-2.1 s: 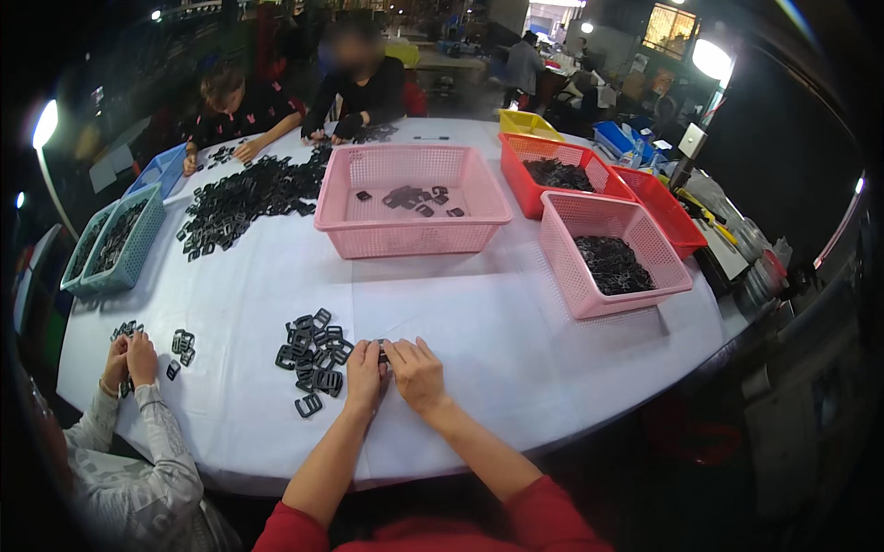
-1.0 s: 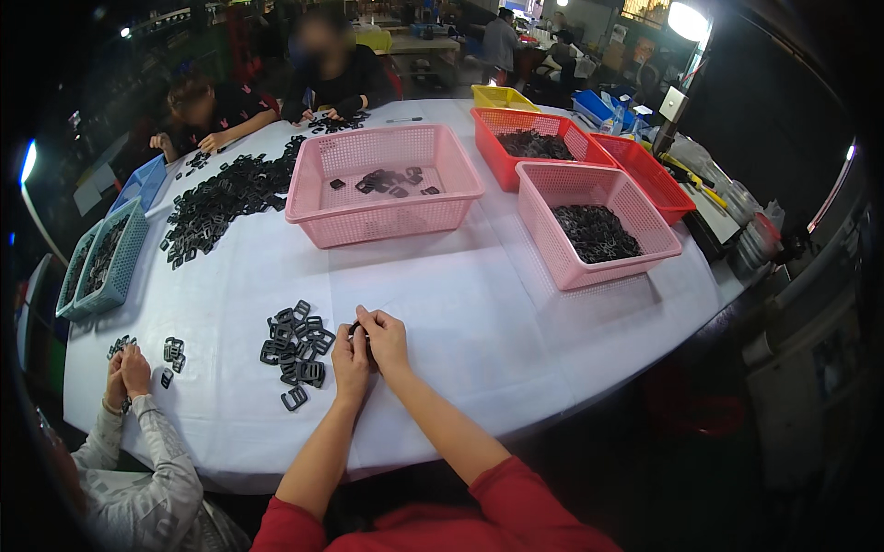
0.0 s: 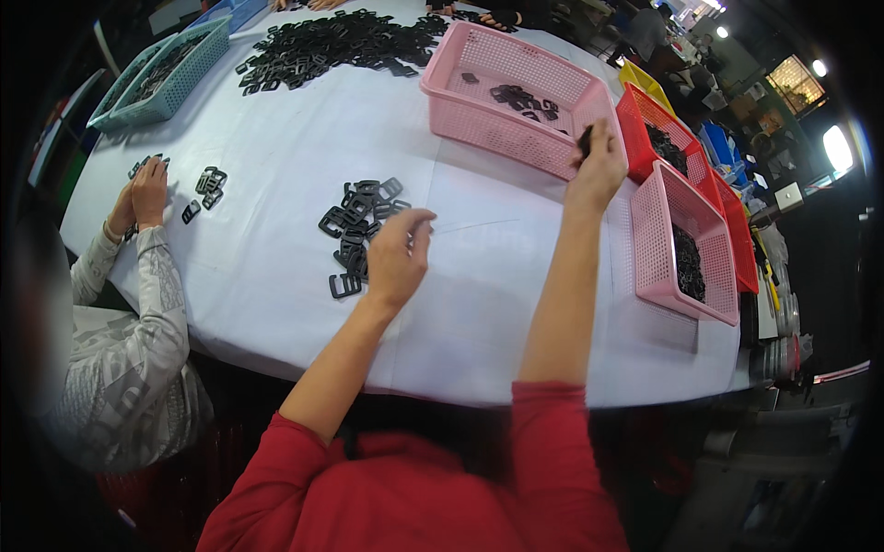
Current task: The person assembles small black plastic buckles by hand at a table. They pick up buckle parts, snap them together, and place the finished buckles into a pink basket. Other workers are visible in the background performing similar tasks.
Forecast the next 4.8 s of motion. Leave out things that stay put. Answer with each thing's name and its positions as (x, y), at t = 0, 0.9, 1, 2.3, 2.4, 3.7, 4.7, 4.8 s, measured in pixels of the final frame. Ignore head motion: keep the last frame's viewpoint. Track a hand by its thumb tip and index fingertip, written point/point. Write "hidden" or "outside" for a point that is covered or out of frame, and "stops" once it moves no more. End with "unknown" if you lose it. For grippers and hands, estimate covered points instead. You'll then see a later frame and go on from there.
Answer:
black plastic buckle: hidden (474, 247) (459, 260) (420, 239) (426, 241) (437, 257) (454, 246) (461, 250)
left hand: (423, 224)/(429, 217) (465, 230)/(462, 224) (462, 234)/(462, 249) (415, 217)/(416, 233) (416, 220)/(419, 234) (432, 233)/(442, 252) (449, 245)/(457, 260) (457, 247)/(463, 261)
right hand: (604, 117)/(585, 132) (489, 240)/(477, 237) (475, 246)/(468, 246) (433, 237)/(429, 242) (438, 239)/(435, 243) (448, 252)/(451, 246) (461, 237)/(457, 246) (469, 236)/(467, 246)

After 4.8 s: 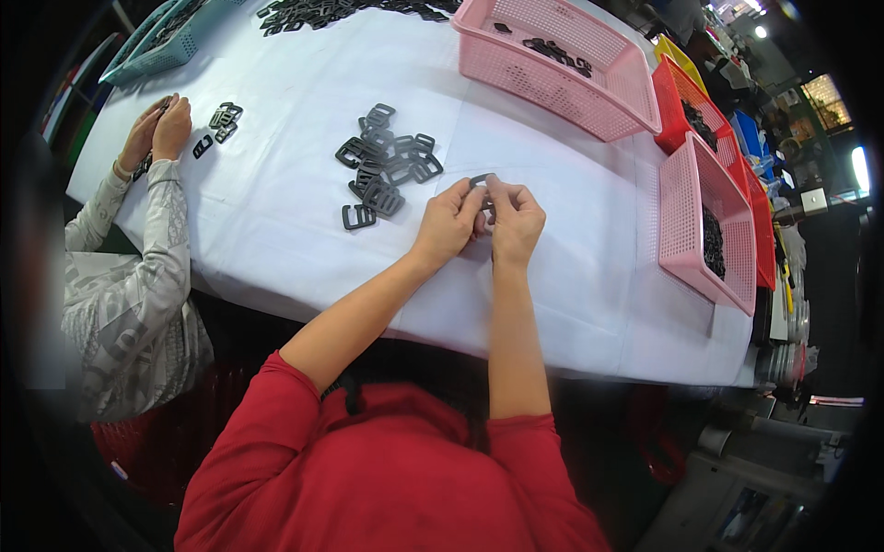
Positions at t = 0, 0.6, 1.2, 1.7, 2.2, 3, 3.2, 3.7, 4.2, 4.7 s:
black plastic buckle: (427, 167) (436, 170) (459, 184) (463, 236) (466, 213) (476, 181) (497, 178) (465, 161) (464, 162) (459, 153)
left hand: (480, 189)/(485, 205) (439, 182)/(434, 162) (450, 170)/(459, 176) (457, 205)/(461, 231) (459, 186)/(457, 207) (472, 154)/(470, 165) (490, 173)/(483, 183) (467, 153)/(464, 167) (469, 154)/(466, 167) (463, 146)/(462, 159)
right hand: (493, 179)/(490, 190) (608, 48)/(614, 46) unknown

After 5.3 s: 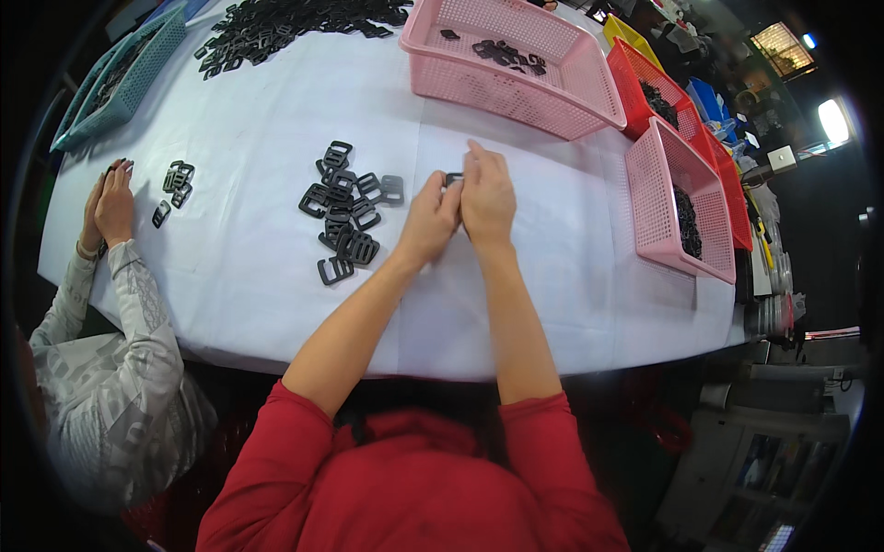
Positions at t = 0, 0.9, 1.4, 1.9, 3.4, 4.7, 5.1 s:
black plastic buckle: (453, 181) (451, 136) hidden hidden hidden hidden hidden
black plastic buckle: hidden hidden hidden hidden (429, 274) (426, 266) (428, 256)
left hand: (450, 179)/(449, 191) (440, 170)/(446, 172) (388, 155)/(391, 143) (312, 171)/(303, 154) (425, 259)/(430, 267) (420, 249)/(438, 272) (415, 250)/(438, 263)
right hand: (470, 161)/(469, 149) (464, 135)/(466, 136) (509, 80)/(529, 65) (483, 189)/(478, 181) (449, 202)/(448, 196) (432, 260)/(429, 250) (446, 228)/(437, 233)

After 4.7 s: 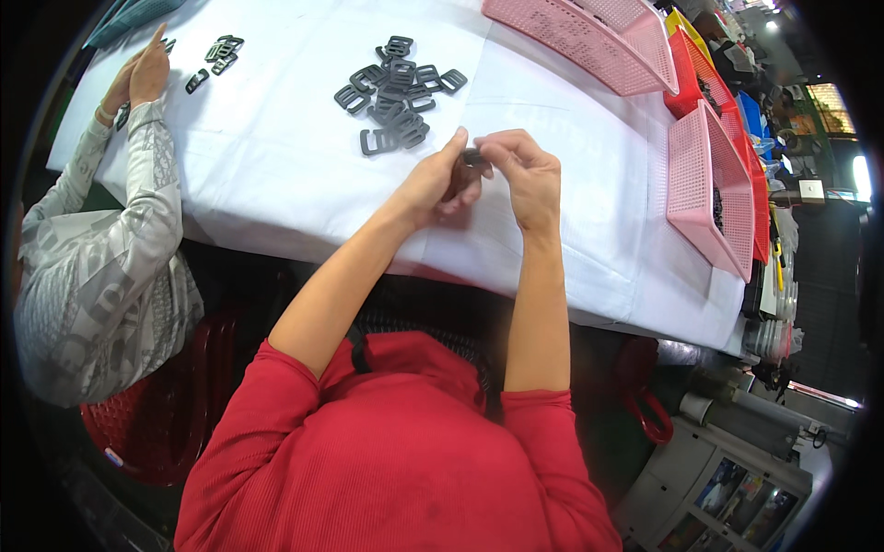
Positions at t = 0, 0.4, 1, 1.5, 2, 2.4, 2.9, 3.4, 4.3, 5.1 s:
black plastic buckle: (472, 159) (475, 152) (549, 83) hidden hidden hidden hidden hidden hidden hidden
black plastic buckle: hidden hidden hidden hidden (414, 129) (412, 125) (411, 129) (399, 125) (438, 109) (448, 96)
left hand: (469, 143)/(481, 171) (464, 141)/(482, 161) (435, 145)/(432, 123) (418, 119)/(418, 105) (405, 109)/(409, 117) (404, 113)/(403, 131) (407, 126)/(404, 141) (394, 121)/(396, 135) (440, 96)/(442, 103) (451, 95)/(448, 100)
right hand: (482, 150)/(479, 142) (499, 128)/(487, 134) (562, 56)/(545, 72) outside (425, 111)/(417, 115) (425, 107)/(419, 121) (422, 113)/(416, 124) (412, 112)/(404, 123) (457, 110)/(453, 104) (469, 98)/(465, 97)

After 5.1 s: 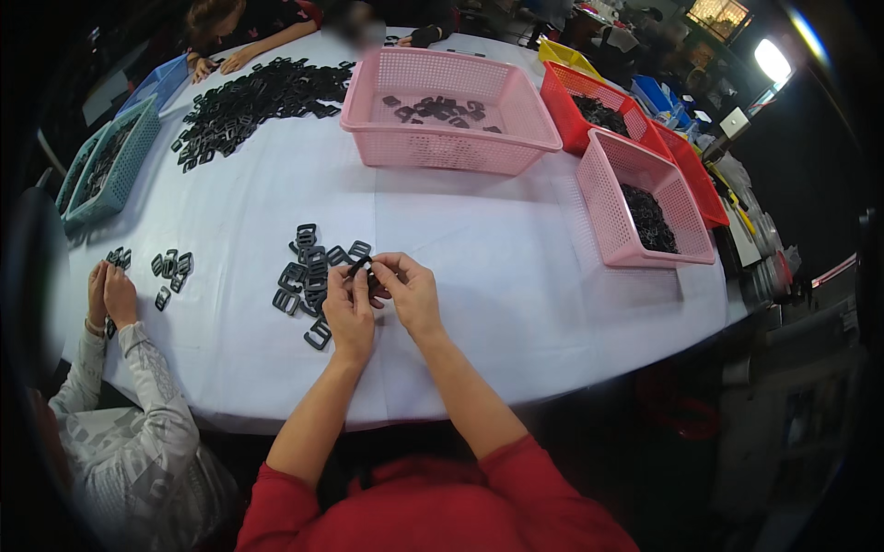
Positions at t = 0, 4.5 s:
black plastic buckle: (359, 251) (387, 271)
left hand: (362, 271)/(362, 273) (379, 259)/(389, 280)
right hand: (377, 266)/(375, 264) (404, 279)/(399, 265)

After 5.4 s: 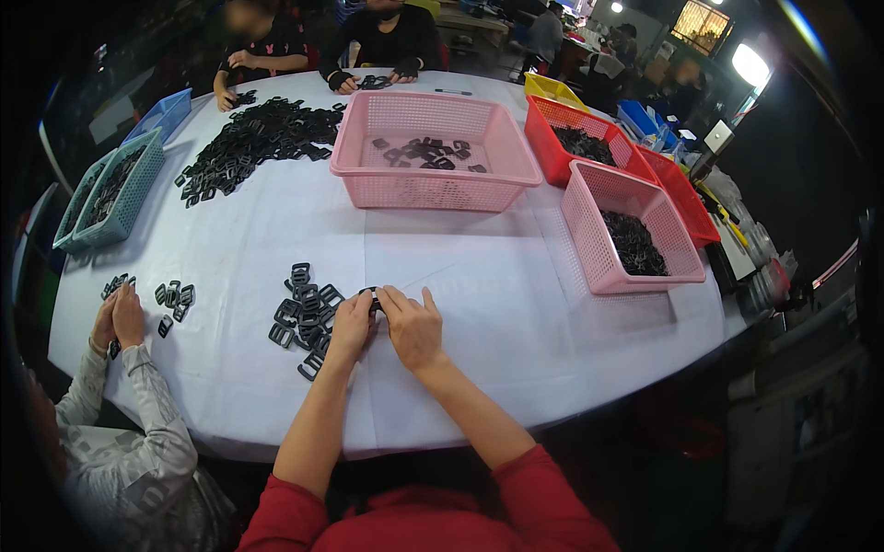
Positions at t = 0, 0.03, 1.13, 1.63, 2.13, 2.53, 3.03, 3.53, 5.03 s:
black plastic buckle: (373, 299) (373, 300) (450, 167) hidden hidden hidden hidden hidden hidden
black plastic buckle: (300, 273) (300, 273) (300, 273) (303, 267) (388, 257) (381, 292) (396, 297) (398, 299) (400, 286)
left hand: (367, 290)/(376, 308) (368, 290)/(377, 309) (421, 311)/(420, 314) (433, 320)/(430, 316) (373, 276)/(376, 277) (376, 280)/(387, 293) (398, 294)/(397, 307) (400, 293)/(400, 307) (386, 279)/(404, 288)
right hand: (390, 312)/(384, 293) (390, 312)/(385, 293) (453, 146)/(444, 152) (310, 266)/(299, 260) (390, 257)/(392, 252) (390, 283)/(389, 287) (405, 275)/(403, 288) (401, 269)/(404, 289) (419, 267)/(408, 277)

